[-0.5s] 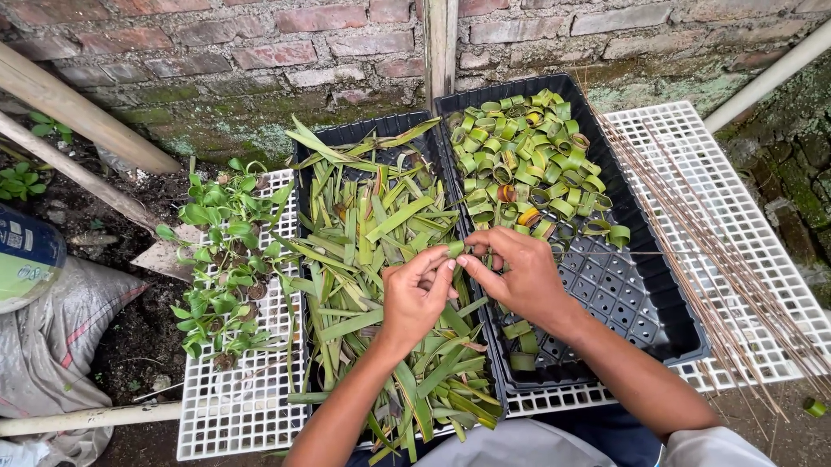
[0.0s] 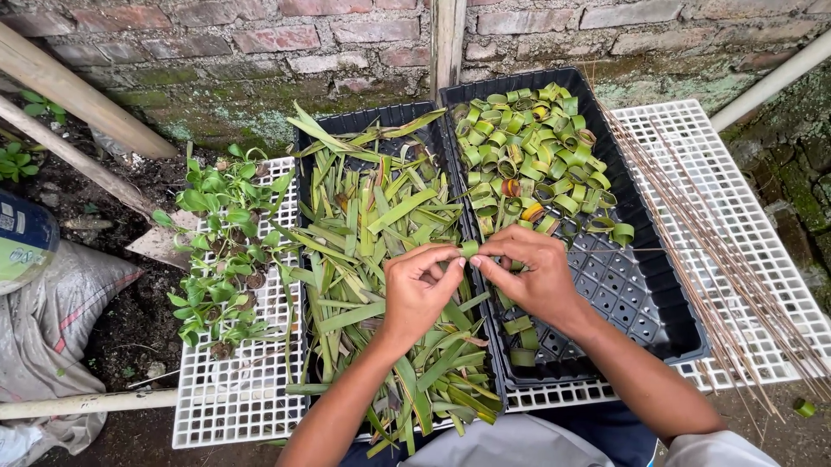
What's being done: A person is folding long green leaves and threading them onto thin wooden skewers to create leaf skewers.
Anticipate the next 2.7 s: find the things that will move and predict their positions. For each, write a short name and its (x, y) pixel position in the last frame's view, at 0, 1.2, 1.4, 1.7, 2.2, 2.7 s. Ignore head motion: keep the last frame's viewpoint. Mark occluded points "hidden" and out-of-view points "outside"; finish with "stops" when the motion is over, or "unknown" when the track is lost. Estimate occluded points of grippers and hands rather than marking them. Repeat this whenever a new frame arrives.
thin wooden skewer: (587, 250) (568, 246) (570, 246) (571, 248) (575, 250) (573, 258)

